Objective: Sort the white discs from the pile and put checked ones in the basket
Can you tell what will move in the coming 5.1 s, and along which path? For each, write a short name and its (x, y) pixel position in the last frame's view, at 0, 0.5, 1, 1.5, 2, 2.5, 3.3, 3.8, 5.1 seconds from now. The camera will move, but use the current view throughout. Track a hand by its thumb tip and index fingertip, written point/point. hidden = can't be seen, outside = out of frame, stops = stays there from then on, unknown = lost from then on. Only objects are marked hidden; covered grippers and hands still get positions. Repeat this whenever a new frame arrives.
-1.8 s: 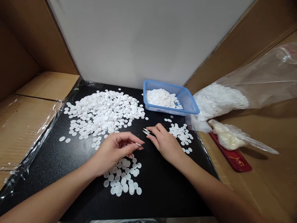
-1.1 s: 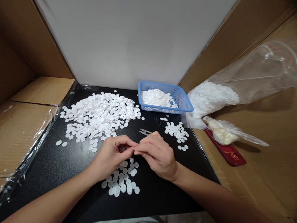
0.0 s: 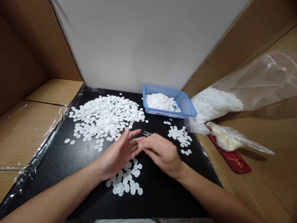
left hand: (129, 125)/(142, 129) (102, 132)/(107, 127) (124, 181)/(123, 150) (118, 180)/(122, 166) (106, 165)/(111, 154) (109, 169)/(115, 165) (111, 170)/(117, 159) (119, 179)/(124, 169) (114, 174)/(121, 169)
right hand: (144, 145)/(139, 147) (175, 121)/(176, 127) (122, 139)/(119, 143) (124, 142)/(122, 140) (125, 152)/(124, 154) (132, 143)/(127, 145) (134, 140)/(134, 143) (129, 146)/(130, 145) (131, 140)/(131, 144)

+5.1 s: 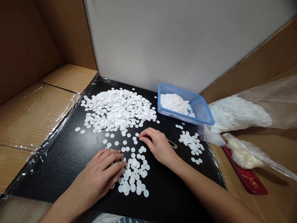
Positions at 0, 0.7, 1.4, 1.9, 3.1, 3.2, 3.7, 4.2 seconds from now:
left hand: (122, 169)/(129, 165) (121, 169)/(128, 166) (139, 180)/(140, 158) (135, 175)/(137, 160) (98, 157)/(103, 149) (99, 157)/(104, 149) (107, 152)/(104, 153) (98, 152)/(100, 157)
right hand: (141, 137)/(140, 140) (166, 134)/(163, 137) (146, 143)/(141, 143) (142, 143)/(141, 146) (135, 141)/(129, 143) (134, 145)/(128, 149) (117, 146)/(114, 148) (109, 148)/(108, 151)

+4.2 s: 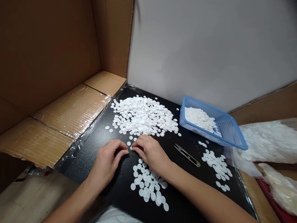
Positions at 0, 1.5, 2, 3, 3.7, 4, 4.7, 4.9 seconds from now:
left hand: (126, 148)/(126, 153) (124, 141)/(131, 136) (124, 141)/(129, 135) (128, 145)/(142, 138) (143, 135)/(146, 138) (146, 137)/(144, 142) (148, 141)/(148, 147) (147, 141)/(145, 146)
right hand: (133, 147)/(132, 150) (164, 148)/(158, 139) (149, 184)/(145, 153) (151, 151)/(150, 152) (155, 141)/(155, 143) (150, 142)/(151, 147) (158, 141)/(157, 149) (159, 141)/(157, 150)

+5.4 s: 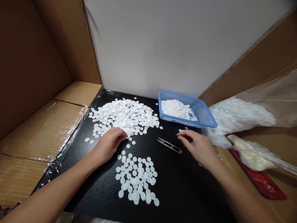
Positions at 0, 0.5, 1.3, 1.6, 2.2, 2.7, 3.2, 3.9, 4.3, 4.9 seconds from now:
metal thread snips: (170, 146) (170, 146) (170, 146) (170, 146) (170, 146) (168, 144) (166, 143) (176, 140) (182, 138) (182, 138)
left hand: (123, 136)/(125, 140) (128, 147)/(128, 150) (122, 140)/(124, 141) (124, 140)/(124, 140) (125, 143)/(127, 147) (129, 141)/(127, 138) (130, 148)/(131, 148) (128, 145)/(128, 147) (123, 145)/(124, 149) (118, 143)/(121, 144)
right hand: (179, 134)/(177, 138) (137, 141)/(136, 142) (132, 141)/(132, 142) (137, 142)/(136, 146) (135, 153)/(134, 157) (152, 142)/(154, 145) (171, 143)/(168, 144) (164, 130)/(162, 134) (131, 149)/(132, 148) (143, 147)/(141, 150)

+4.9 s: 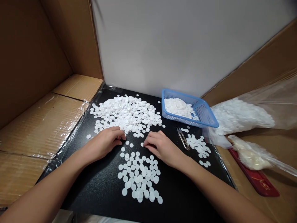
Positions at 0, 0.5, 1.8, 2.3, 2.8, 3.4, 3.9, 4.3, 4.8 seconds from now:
small white disc: hidden hidden hidden hidden (156, 142) (160, 145) (164, 150) (163, 151) (157, 143)
left hand: (121, 140)/(123, 142) (125, 142)/(124, 148) (142, 202)/(155, 160) (142, 141)/(144, 142) (158, 147)/(159, 139) (164, 147)/(164, 147) (164, 149)/(165, 153) (164, 149)/(165, 153) (163, 143)/(157, 142)
right hand: (146, 145)/(144, 148) (137, 144)/(137, 146) (174, 156)/(169, 140) (159, 136)/(152, 133) (158, 140)/(158, 138) (163, 145)/(168, 144) (167, 152)/(165, 155) (166, 153)/(164, 156) (180, 132)/(183, 131)

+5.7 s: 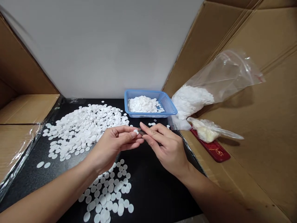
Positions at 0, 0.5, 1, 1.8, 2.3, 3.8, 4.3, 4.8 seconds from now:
metal thread snips: (142, 133) (140, 136) (139, 138) (137, 143) (136, 147) (143, 129) (138, 133) (137, 138)
small white disc: (136, 132) (136, 137) (137, 139) (135, 144) (132, 149) (133, 152) (129, 145) hidden
left hand: (140, 131)/(140, 131) (143, 136)/(141, 137) (142, 138)/(142, 139) (138, 145)/(142, 145) (136, 152)/(139, 151) (136, 152)/(139, 154) (129, 145)/(134, 148) (140, 153)/(137, 152)
right hand: (146, 135)/(138, 121) (144, 138)/(135, 126) (145, 139)/(135, 128) (143, 144)/(133, 133) (142, 149)/(130, 141) (143, 131)/(139, 125) (137, 134)/(137, 137) (136, 143)/(141, 148)

